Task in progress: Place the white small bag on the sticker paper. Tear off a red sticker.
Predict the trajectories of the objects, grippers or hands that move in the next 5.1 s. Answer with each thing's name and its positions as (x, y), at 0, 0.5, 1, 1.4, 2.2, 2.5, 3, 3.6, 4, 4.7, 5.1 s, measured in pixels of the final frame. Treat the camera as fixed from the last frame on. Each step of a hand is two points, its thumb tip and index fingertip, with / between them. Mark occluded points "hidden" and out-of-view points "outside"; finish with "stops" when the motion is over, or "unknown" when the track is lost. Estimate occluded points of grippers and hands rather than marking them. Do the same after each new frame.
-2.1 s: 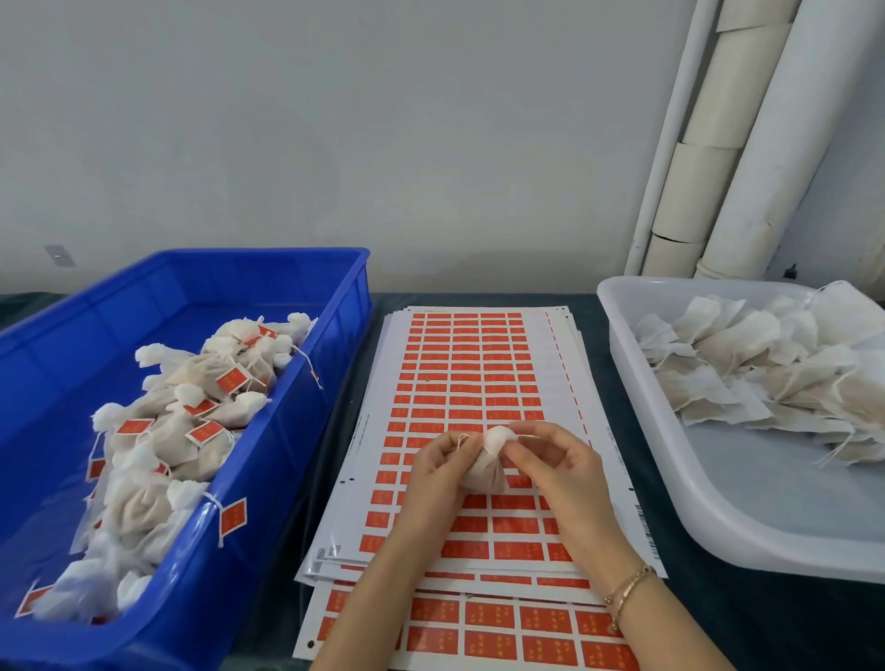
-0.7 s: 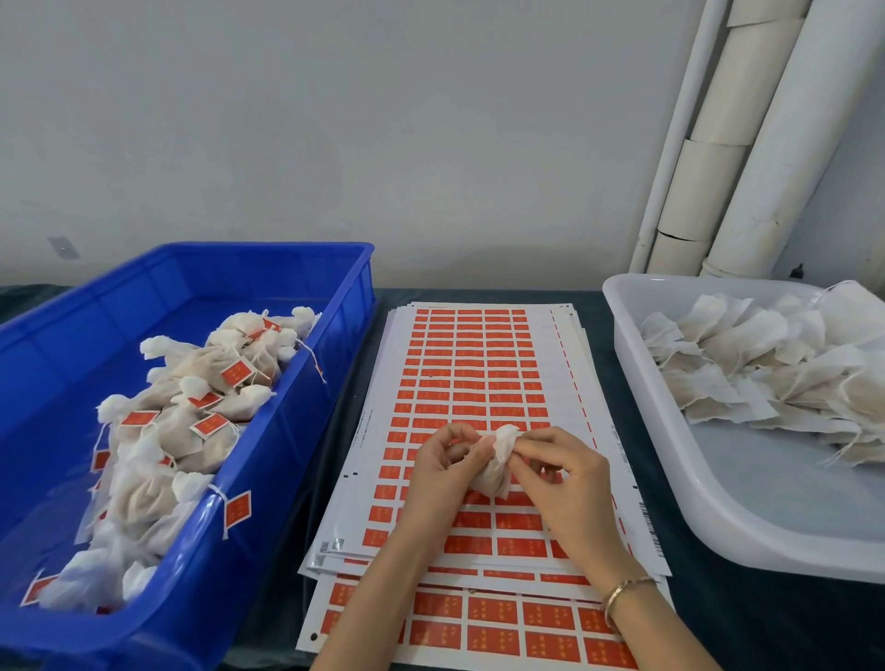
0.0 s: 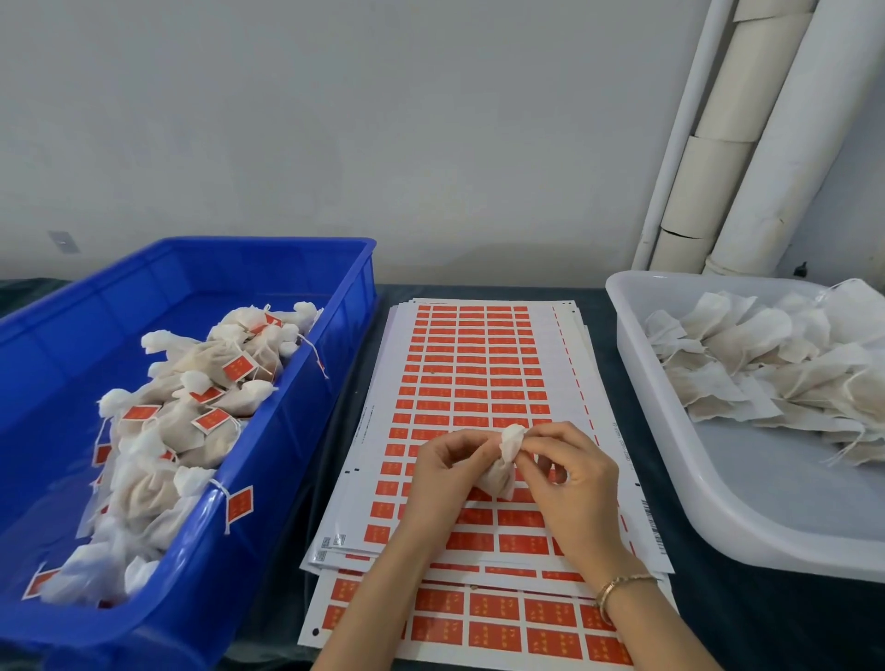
small white drawstring bag: (502, 463) (498, 467) (492, 477) (489, 481) (482, 474) (482, 476) (482, 476) (488, 488) (501, 529) (509, 539) (485, 509)
red sticker: (562, 548) (562, 548) (562, 548) (562, 548) (562, 548) (562, 548) (562, 548) (562, 548) (562, 548) (548, 533) (529, 519)
left hand: (499, 438)/(506, 434) (493, 429)/(503, 422) (504, 437)/(506, 435) (509, 441)/(512, 444) (501, 453)/(530, 466) (501, 455)/(530, 465) (500, 456)/(530, 468) (525, 470)/(541, 463) (576, 530)/(561, 500) (567, 524)/(565, 513) (533, 491)/(531, 504)
right hand: (511, 456)/(510, 436) (521, 442)/(525, 429) (521, 449)/(531, 434) (539, 436)/(546, 431) (599, 519)/(612, 472) (567, 532)/(624, 477) (583, 529)/(629, 471) (585, 519)/(592, 493) stops

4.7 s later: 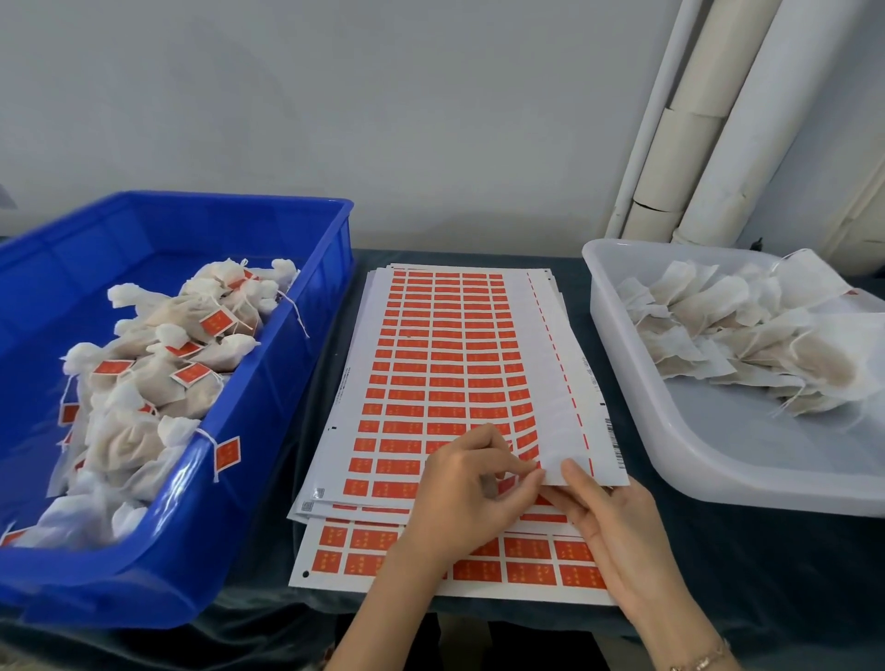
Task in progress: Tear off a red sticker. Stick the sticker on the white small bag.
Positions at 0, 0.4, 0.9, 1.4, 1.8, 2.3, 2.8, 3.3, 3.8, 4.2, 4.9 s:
small white drawstring bag: (491, 484) (468, 458) (431, 443) (454, 448) (462, 459) (456, 446) (470, 459) (466, 457) (459, 448) (452, 446) (436, 440)
red sticker: (531, 472) (513, 460) (477, 433) (501, 441) (527, 405) (548, 383) (542, 399) (522, 412) (517, 424) (505, 428) (486, 411)
left hand: (545, 468)/(543, 460) (513, 440)/(512, 451) (461, 411)/(463, 426) (494, 419)/(495, 431) (458, 417)/(484, 410) (490, 426)/(498, 421) (522, 443)/(524, 443) (515, 437)/(516, 433) (503, 430)/(501, 424) (491, 426)/(487, 424) (472, 414)/(467, 414)
right hand: (560, 466)/(560, 447) (562, 464)/(564, 443) (575, 458)/(568, 446) (498, 449)/(506, 401) (509, 393)/(501, 391) (542, 386)/(496, 436) (527, 393)/(527, 387) (502, 418)/(496, 397) (497, 420)/(492, 401) (508, 401)/(494, 396) (498, 425)/(502, 412)

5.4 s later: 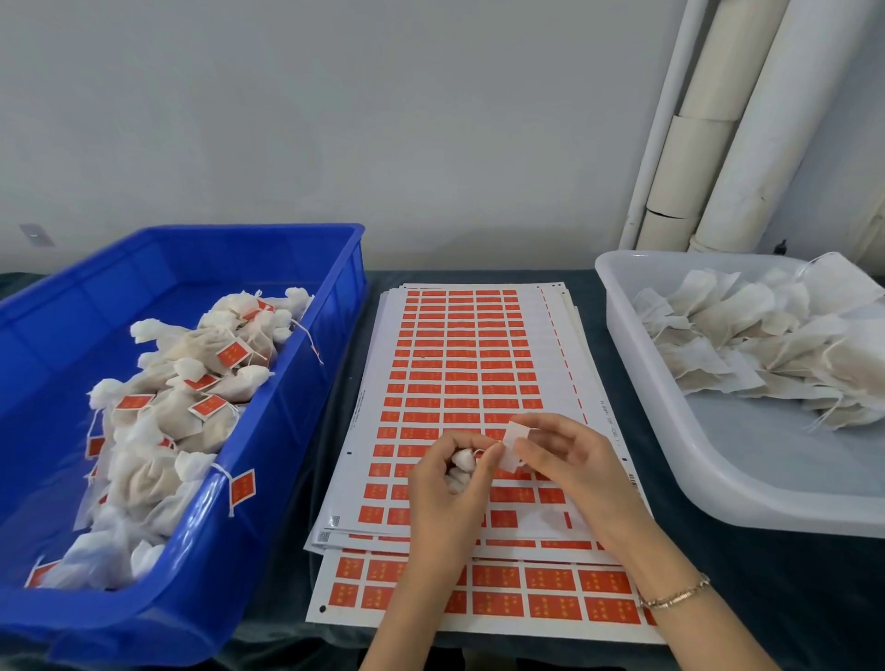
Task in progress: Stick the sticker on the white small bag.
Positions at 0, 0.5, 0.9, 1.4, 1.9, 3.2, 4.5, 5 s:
small white drawstring bag: (460, 469) (462, 469) (468, 472) (466, 471) (469, 490) (469, 496) (466, 476) (485, 481)
left hand: (501, 445)/(495, 441) (499, 443)/(498, 445) (514, 447)/(508, 445) (509, 446)/(507, 457) (490, 435)/(501, 445) (486, 437)/(500, 449) (501, 445)/(503, 441) (488, 459)/(485, 429)
right hand: (516, 441)/(515, 417) (518, 447)/(519, 433) (518, 447)/(516, 434) (520, 443)/(515, 430) (505, 457)/(501, 439) (507, 460)/(498, 439) (508, 452)/(510, 442) (528, 437)/(524, 425)

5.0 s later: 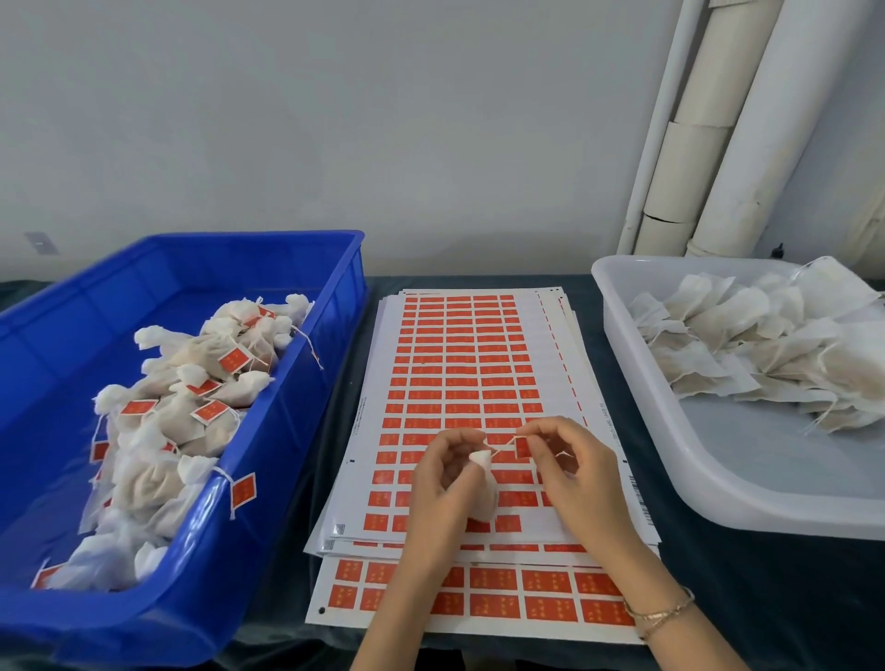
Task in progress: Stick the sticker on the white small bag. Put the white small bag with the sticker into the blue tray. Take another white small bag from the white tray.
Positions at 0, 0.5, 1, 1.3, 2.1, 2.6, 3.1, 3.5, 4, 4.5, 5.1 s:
small white drawstring bag: (483, 484) (488, 477) (328, 324) (260, 261) (271, 313) (294, 309) stops
small white drawstring bag: (660, 325) (660, 325) (660, 325) (660, 325) (660, 325) (660, 325) (660, 325) (660, 325) (660, 325) (678, 332) (672, 312)
left hand: (485, 462)/(483, 433) (480, 454)/(482, 439) (308, 290)/(313, 271) (234, 238)/(239, 227) (249, 304)/(257, 297) (262, 264)/(273, 273) (631, 345)/(640, 344) (729, 366)/(733, 363) (652, 315)/(649, 317) (656, 317)/(659, 314) (667, 280)/(661, 282)
right hand: (525, 441)/(521, 428) (475, 467)/(475, 450) (287, 295)/(283, 289) (235, 235)/(246, 233) (271, 302)/(270, 297) (293, 272)/(290, 276) (604, 379)/(609, 401) (729, 389)/(719, 391) (714, 327)/(702, 333) (689, 322)/(689, 336) (694, 290)/(689, 297)

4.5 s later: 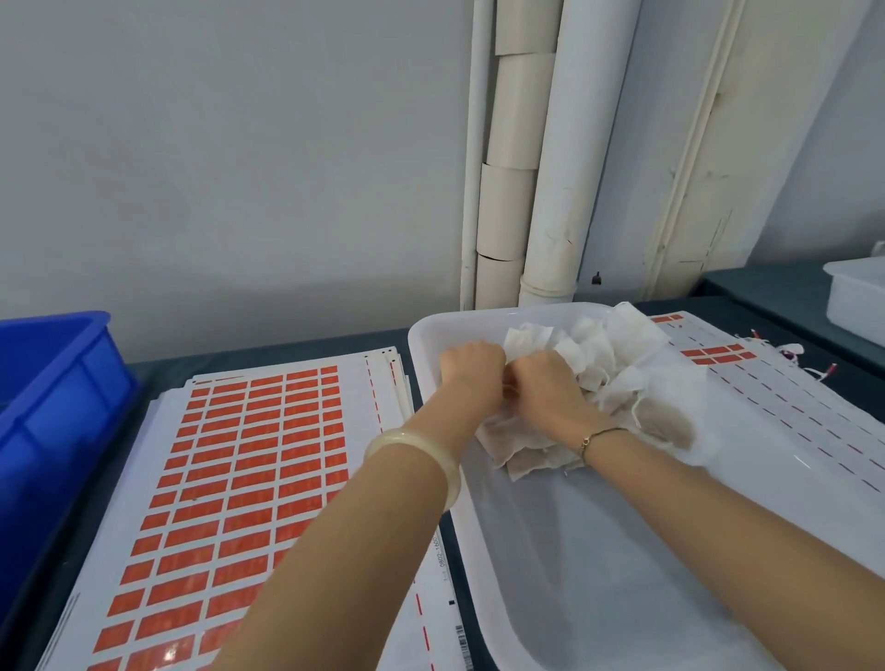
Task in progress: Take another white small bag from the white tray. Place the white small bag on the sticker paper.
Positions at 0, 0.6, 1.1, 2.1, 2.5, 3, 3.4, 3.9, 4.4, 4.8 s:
small white drawstring bag: (506, 397) (493, 381) (471, 395) outside (249, 664) (218, 669) outside outside outside outside
left hand: (482, 382)/(486, 377) (481, 347)/(479, 347) (458, 348)/(449, 349) (194, 649)/(197, 608) (247, 626)/(233, 590) (231, 623)/(204, 599) (218, 647)/(233, 632) (247, 647)/(245, 619) (254, 623)/(240, 608) (251, 624)/(237, 613)
right hand: (514, 385)/(516, 401) (509, 355)/(507, 363) (482, 349)/(478, 347) (270, 629)/(235, 627) (279, 608)/(263, 587) (264, 640)/(274, 596) (291, 600)/(291, 592) (273, 632)/(269, 601) (282, 618)/(284, 609) (292, 606)/(295, 598)

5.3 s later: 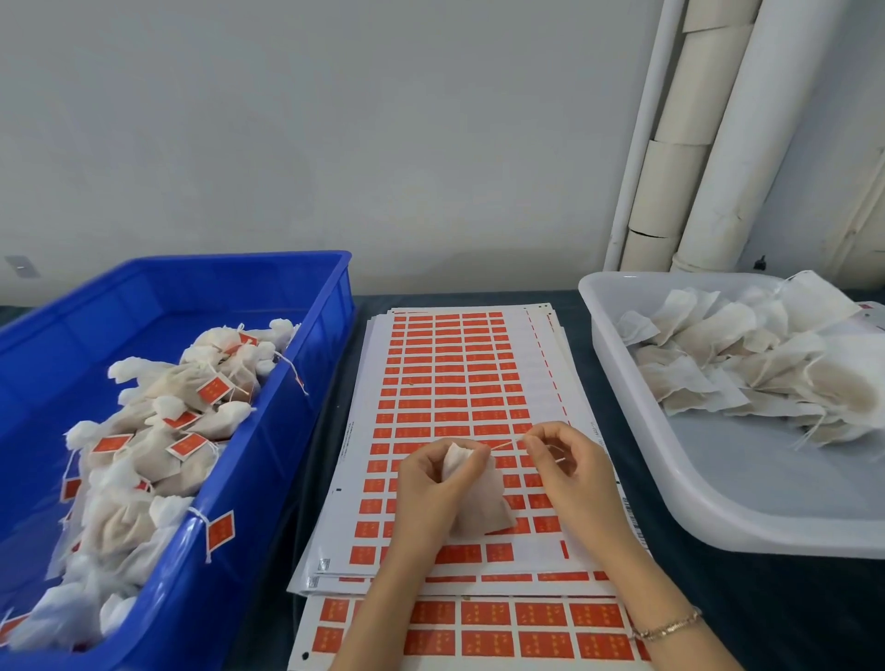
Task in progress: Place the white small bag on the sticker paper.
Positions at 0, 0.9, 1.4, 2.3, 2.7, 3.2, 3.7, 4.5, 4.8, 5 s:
small white drawstring bag: (478, 493) (480, 492) (480, 491) (503, 501) (508, 482) (454, 444) (449, 445) (480, 450) (487, 474) (494, 458)
left hand: (488, 447)/(478, 450) (487, 445)/(484, 446) (488, 445)/(489, 440) (491, 454)/(505, 447) (528, 476)/(541, 482) (469, 430)/(485, 425) (467, 440)/(467, 443) (483, 450)/(506, 435) (465, 457)/(478, 445) (477, 454)/(495, 429)
right hand: (522, 438)/(524, 436) (531, 434)/(535, 435) (494, 464)/(489, 445) (533, 433)/(534, 426) (555, 423)/(552, 415) (508, 458)/(506, 445) (499, 471)/(494, 458) (499, 458)/(497, 461) (499, 455)/(481, 431) (505, 454)/(490, 419)

